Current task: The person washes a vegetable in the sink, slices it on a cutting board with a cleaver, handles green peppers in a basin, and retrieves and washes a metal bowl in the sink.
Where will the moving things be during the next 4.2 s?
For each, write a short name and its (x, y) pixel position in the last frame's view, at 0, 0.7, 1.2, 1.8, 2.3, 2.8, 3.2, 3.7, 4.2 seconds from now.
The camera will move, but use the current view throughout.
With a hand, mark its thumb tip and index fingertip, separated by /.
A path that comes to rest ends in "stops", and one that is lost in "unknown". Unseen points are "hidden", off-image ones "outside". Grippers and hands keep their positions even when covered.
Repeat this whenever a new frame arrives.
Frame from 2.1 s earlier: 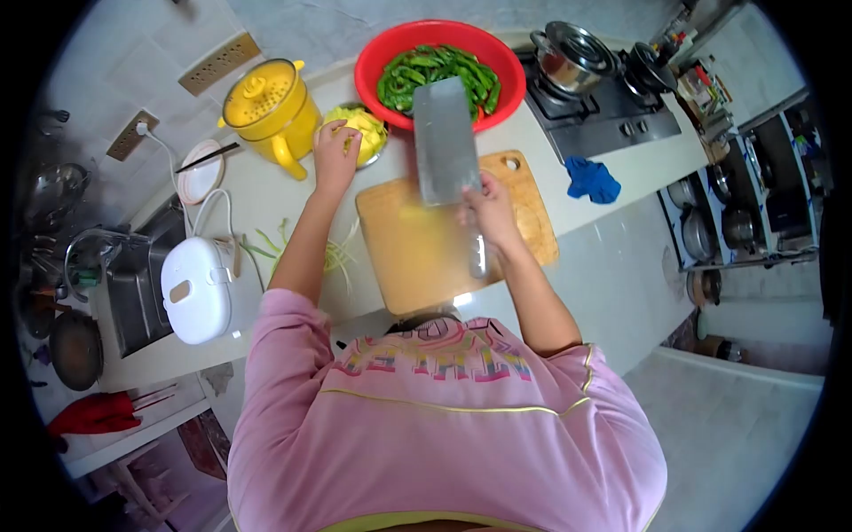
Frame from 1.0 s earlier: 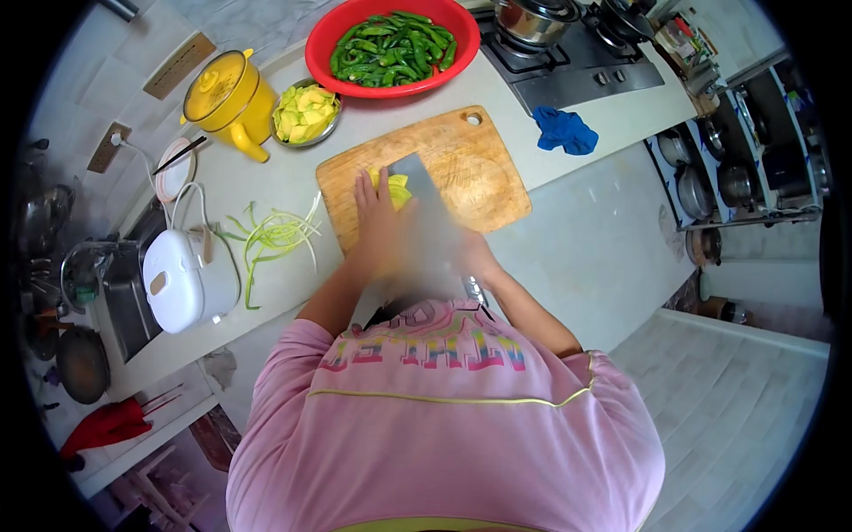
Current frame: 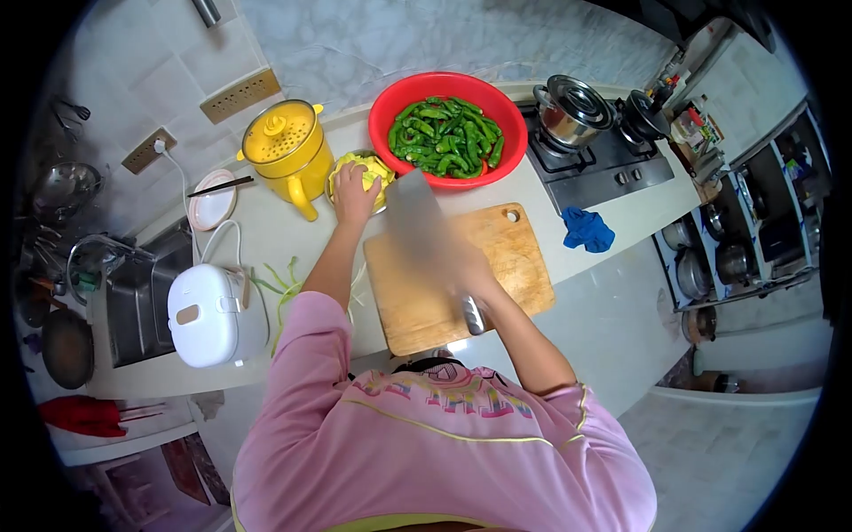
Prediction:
steel cleaver: (426, 233) (483, 277) stops
small steel bowl of yellow slices: (362, 182) (366, 184) (368, 187) (363, 187) (363, 187) (363, 187) (362, 188) (348, 204) (319, 226)
left hand: (378, 178)/(363, 167) (369, 163)/(348, 155) (366, 160)/(355, 151) (298, 195)/(282, 197) (291, 190)/(278, 190) (272, 198)/(259, 198) (353, 211)/(348, 199) (338, 233)/(328, 209) (314, 257)/(301, 235)
right hand: (443, 257)/(439, 254) (490, 301)/(490, 296) stops

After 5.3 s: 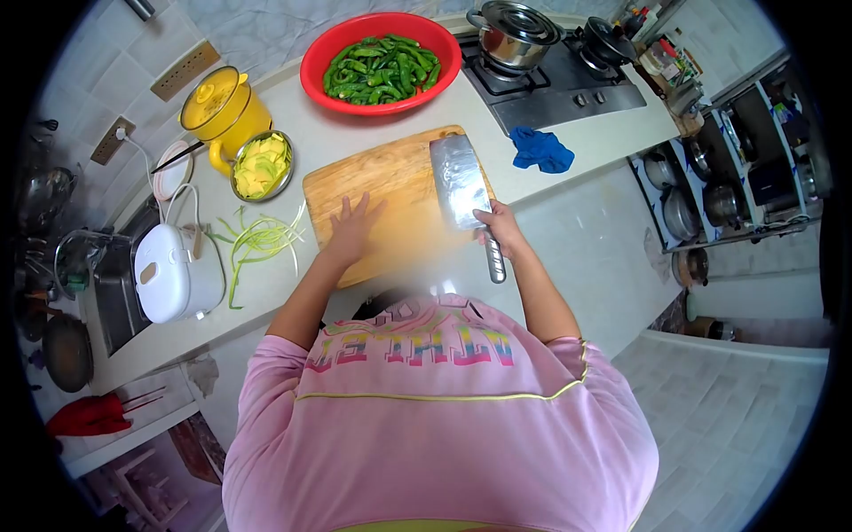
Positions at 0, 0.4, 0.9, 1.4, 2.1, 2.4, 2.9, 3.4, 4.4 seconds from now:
steel cleaver: (463, 193) (458, 178) (451, 171) stops
left hand: (376, 250)/(384, 203) (378, 242)/(384, 196) (379, 248)/(381, 196) (378, 175)/(372, 177) (375, 182)/(371, 185) stops
right hand: (474, 211)/(475, 211) (470, 196)/(472, 195) (458, 192)/(474, 180) (456, 155)/(467, 144) (363, 95)/(366, 68) (380, 92)/(369, 71) (346, 108)/(327, 83) (373, 87)/(358, 81) (369, 66)/(358, 60)

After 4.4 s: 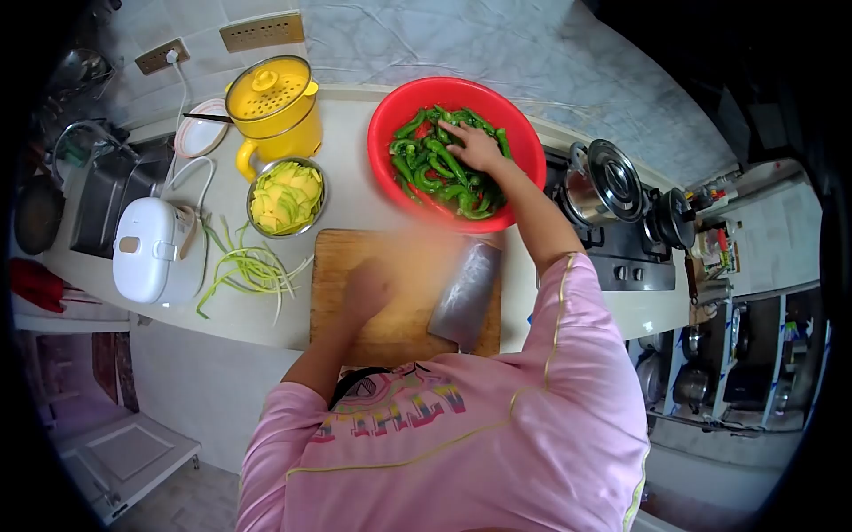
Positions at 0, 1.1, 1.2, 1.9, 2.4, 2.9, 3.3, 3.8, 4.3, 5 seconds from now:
left hand: (393, 283)/(388, 278) (388, 274)/(384, 276) (390, 277)/(386, 277) (390, 275)/(384, 277) (393, 276)/(388, 278) (389, 275)/(383, 276) (391, 273)/(386, 274) (389, 267)/(391, 257) (392, 325)/(410, 275) (412, 339)/(407, 301)
right hand: (448, 145)/(441, 130) (417, 195)/(410, 163) (420, 185)/(416, 156) (415, 179)/(401, 157) (442, 168)/(435, 146) (467, 125)/(464, 125) (490, 139)/(490, 138) (459, 321)/(485, 294) (463, 326)/(489, 299) (550, 355)/(559, 342)

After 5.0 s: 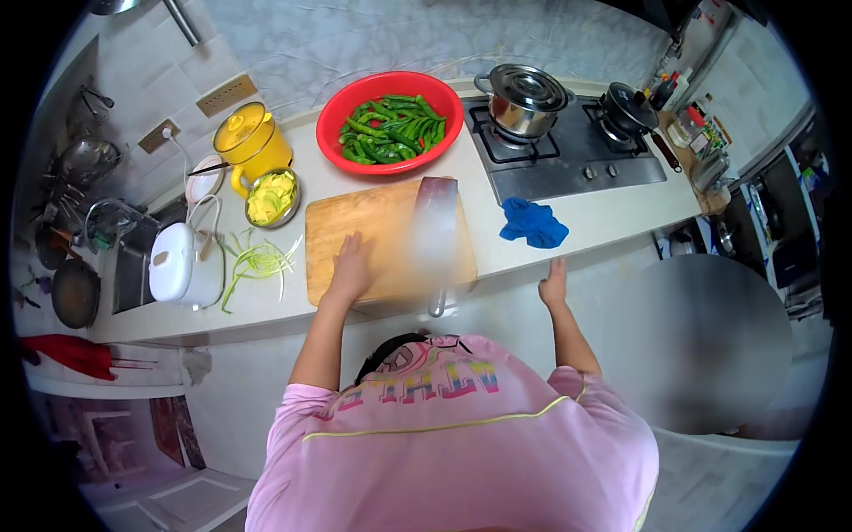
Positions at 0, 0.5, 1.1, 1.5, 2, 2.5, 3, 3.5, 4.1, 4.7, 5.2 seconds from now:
pull-out dish rack drawer: (572, 261) (584, 284) (621, 292) (631, 311) (638, 326) (645, 309) (644, 296) (497, 408) hidden hidden hidden
large empty steel bowl: hidden hidden hidden (604, 249) (612, 259) (638, 277) (556, 267) (241, 366) (137, 361) (114, 296) (110, 281)
chrome gooseneck faucet: (106, 203) (106, 203) (106, 203) (106, 203) (106, 203) (106, 203) (106, 203) (106, 203) (106, 203) (103, 202) (118, 191)
left hand: (385, 271)/(372, 240) (380, 354)/(366, 333) (514, 332)/(508, 312) (546, 354)/(546, 338) (562, 365)/(558, 366) (560, 343)/(559, 334) (548, 325)/(541, 309) (246, 402)/(228, 373) (138, 383)/(141, 374) (112, 315)/(118, 311) (107, 296)/(113, 293)
right hand: (549, 275)/(553, 258) (541, 278)/(540, 258) (551, 308)/(549, 290) (603, 285)/(605, 275) (613, 288)/(611, 283) (652, 311)/(652, 309) (588, 304)/(587, 303) (292, 392)/(286, 396) (159, 353)/(143, 340) (131, 248)/(139, 235) (126, 218)/(136, 207)

